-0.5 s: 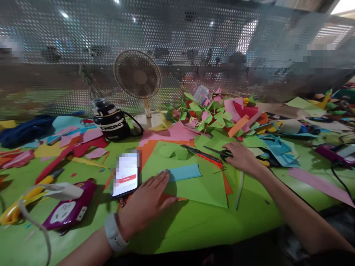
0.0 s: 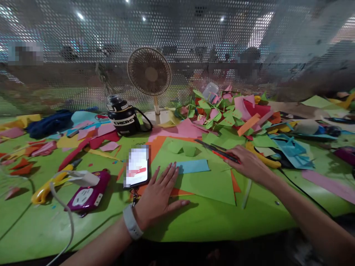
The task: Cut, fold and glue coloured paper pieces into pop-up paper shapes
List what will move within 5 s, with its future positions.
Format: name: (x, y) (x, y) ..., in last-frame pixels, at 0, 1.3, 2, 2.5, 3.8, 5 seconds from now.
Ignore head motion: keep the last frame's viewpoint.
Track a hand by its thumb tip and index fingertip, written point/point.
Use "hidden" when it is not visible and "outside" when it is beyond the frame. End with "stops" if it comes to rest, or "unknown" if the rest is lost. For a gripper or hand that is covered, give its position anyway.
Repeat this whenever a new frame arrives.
orange and black utility knife: (221, 152) (223, 174) (206, 177) (209, 178) (203, 179) (211, 183)
left hand: (186, 203)/(182, 167) (185, 205)/(181, 171) (186, 206)/(182, 170) (171, 169)/(172, 168) (170, 174)/(172, 170) (170, 174)/(172, 170)
right hand: (225, 159)/(224, 155) (237, 181)/(229, 172) (222, 183)/(213, 174) (223, 183)/(216, 175) (215, 186)/(206, 178) (219, 189)/(210, 181)

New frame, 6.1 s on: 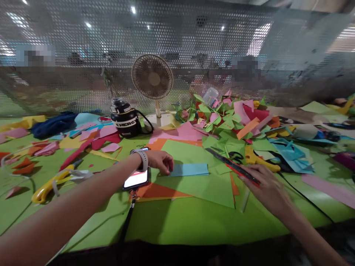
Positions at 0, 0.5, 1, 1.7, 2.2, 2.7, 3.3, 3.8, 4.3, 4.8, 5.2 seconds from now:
orange and black utility knife: (235, 168) (220, 181) (205, 186) (197, 182) (194, 183) (206, 165) (203, 159) (203, 156) (204, 155) (207, 157) (207, 157)
left hand: (171, 179)/(171, 172) (170, 178)/(172, 172) (170, 176)/(172, 171) (169, 176)/(172, 172) (174, 175)/(172, 172) (181, 188)/(176, 162) (173, 197)/(167, 166) (172, 169)/(163, 150) (172, 163)/(171, 161) (169, 159)/(166, 162) (181, 159)/(177, 156)
right hand: (243, 176)/(238, 168) (230, 189)/(221, 180) (214, 191)/(205, 183) (209, 189)/(202, 185) (210, 192)/(199, 183) (215, 170)/(207, 164) (211, 163)/(205, 159) (212, 160)/(206, 156) (209, 161)/(205, 154) (232, 155)/(229, 155) (245, 150)/(240, 150)

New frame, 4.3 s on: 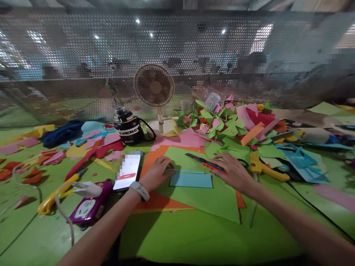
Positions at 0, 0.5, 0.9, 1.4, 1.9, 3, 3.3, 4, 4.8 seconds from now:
black scissors: (241, 162) (241, 162) (241, 162) (237, 161) (268, 156) (200, 181) (197, 184) (197, 184) (198, 180)
thin light blue paper strip: (190, 172) (185, 168) (189, 167) (190, 166) (177, 170) (175, 170) (174, 174) stops
left hand: (174, 171)/(173, 169) (171, 168)/(167, 171) (183, 167)/(179, 164) (192, 166)/(189, 168) (186, 163)/(184, 163) (179, 163)/(176, 170) stops
right hand: (212, 169)/(208, 162) (236, 163)/(233, 163) (249, 157)/(244, 158) (243, 167)/(240, 163) (268, 162)/(267, 159) (196, 191)/(201, 192) (192, 194)/(201, 193) (193, 194)/(203, 193) (194, 182)/(201, 191)

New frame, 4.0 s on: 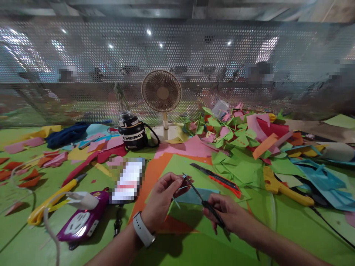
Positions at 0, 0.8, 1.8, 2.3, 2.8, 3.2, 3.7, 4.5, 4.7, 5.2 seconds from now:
black scissors: (204, 203) (205, 198) (206, 193) (204, 195) (203, 196) (202, 195) (203, 194) (203, 193) (203, 195) (202, 197)
right hand: (200, 216)/(210, 214) (200, 201)/(208, 211) (201, 198)/(208, 213) (198, 212)/(210, 215) (199, 214)/(209, 216) (199, 211)/(208, 215) (198, 207)/(208, 213) (199, 207)/(209, 215) (199, 211)/(210, 216) (199, 215)/(211, 217)

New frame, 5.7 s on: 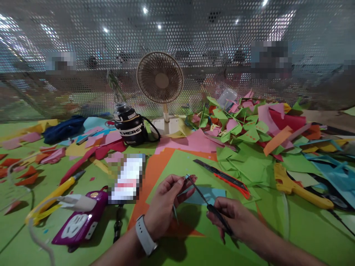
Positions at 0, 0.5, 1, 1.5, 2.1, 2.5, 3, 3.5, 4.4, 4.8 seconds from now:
right hand: (204, 221)/(217, 220) (204, 214)/(214, 218) (203, 215)/(214, 219) (204, 211)/(214, 219) (203, 220)/(216, 221) (202, 219)/(214, 221) (202, 215)/(213, 220) (202, 214)/(213, 219) (202, 218)/(215, 221) (202, 219)/(213, 221)

